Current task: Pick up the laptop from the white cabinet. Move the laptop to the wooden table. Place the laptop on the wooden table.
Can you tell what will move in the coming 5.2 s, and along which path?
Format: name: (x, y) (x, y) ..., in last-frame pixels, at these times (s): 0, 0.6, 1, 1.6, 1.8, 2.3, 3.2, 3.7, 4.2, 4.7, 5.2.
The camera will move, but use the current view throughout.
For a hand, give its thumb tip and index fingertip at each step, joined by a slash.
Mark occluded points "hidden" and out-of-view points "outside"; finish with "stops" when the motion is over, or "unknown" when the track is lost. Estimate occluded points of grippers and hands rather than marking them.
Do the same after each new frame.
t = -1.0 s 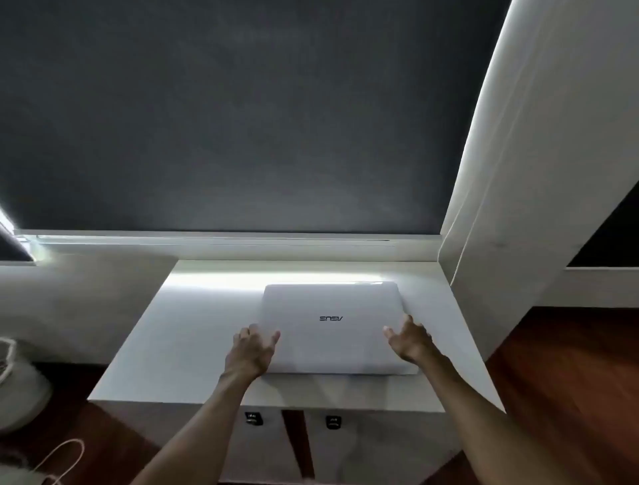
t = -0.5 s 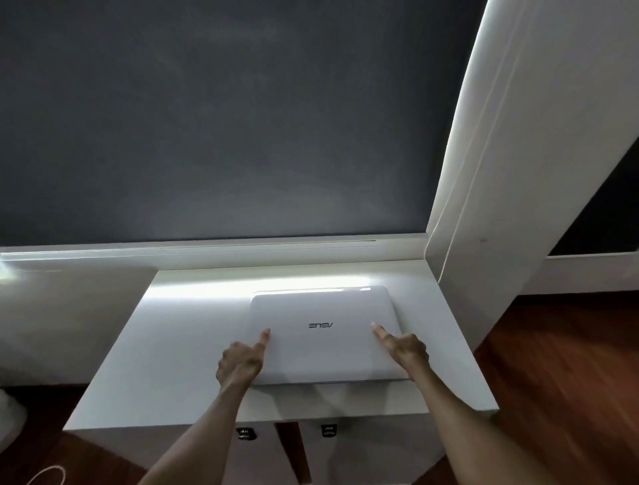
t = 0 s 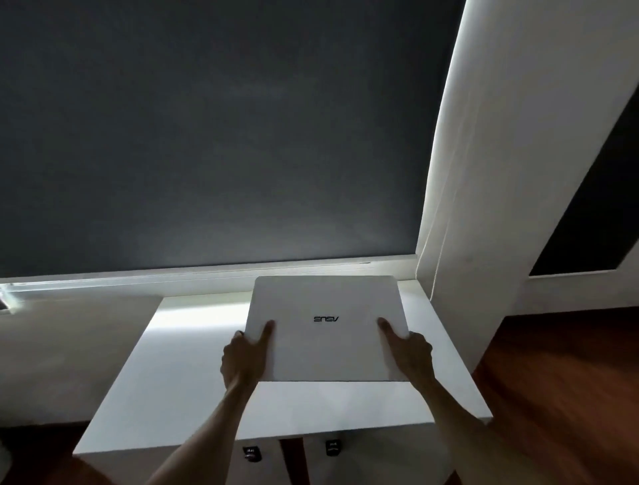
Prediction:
white ASUS laptop: (326, 327) (388, 284) (555, 318) outside outside outside outside outside outside outside outside
left hand: (270, 320)/(252, 343) (318, 273)/(299, 290) (471, 289)/(432, 300) outside outside outside outside outside outside outside outside
right hand: (381, 317)/(394, 343) (478, 284)/(468, 304) outside outside unknown

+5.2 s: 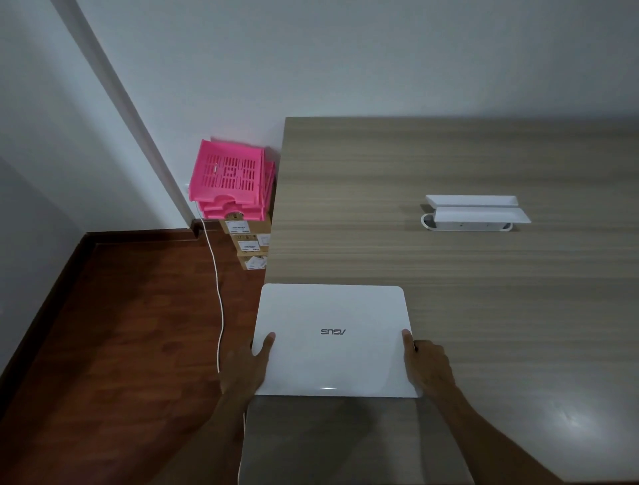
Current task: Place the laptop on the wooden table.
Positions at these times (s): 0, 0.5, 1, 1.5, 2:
left hand: (271, 332)/(249, 334) (282, 343)/(252, 329) (308, 395)/(292, 338) (306, 389)/(298, 335) (308, 414)/(284, 362)
right hand: (406, 329)/(405, 360) (410, 341)/(418, 349) (377, 397)/(387, 339) (388, 388)/(393, 336) (379, 412)/(386, 368)

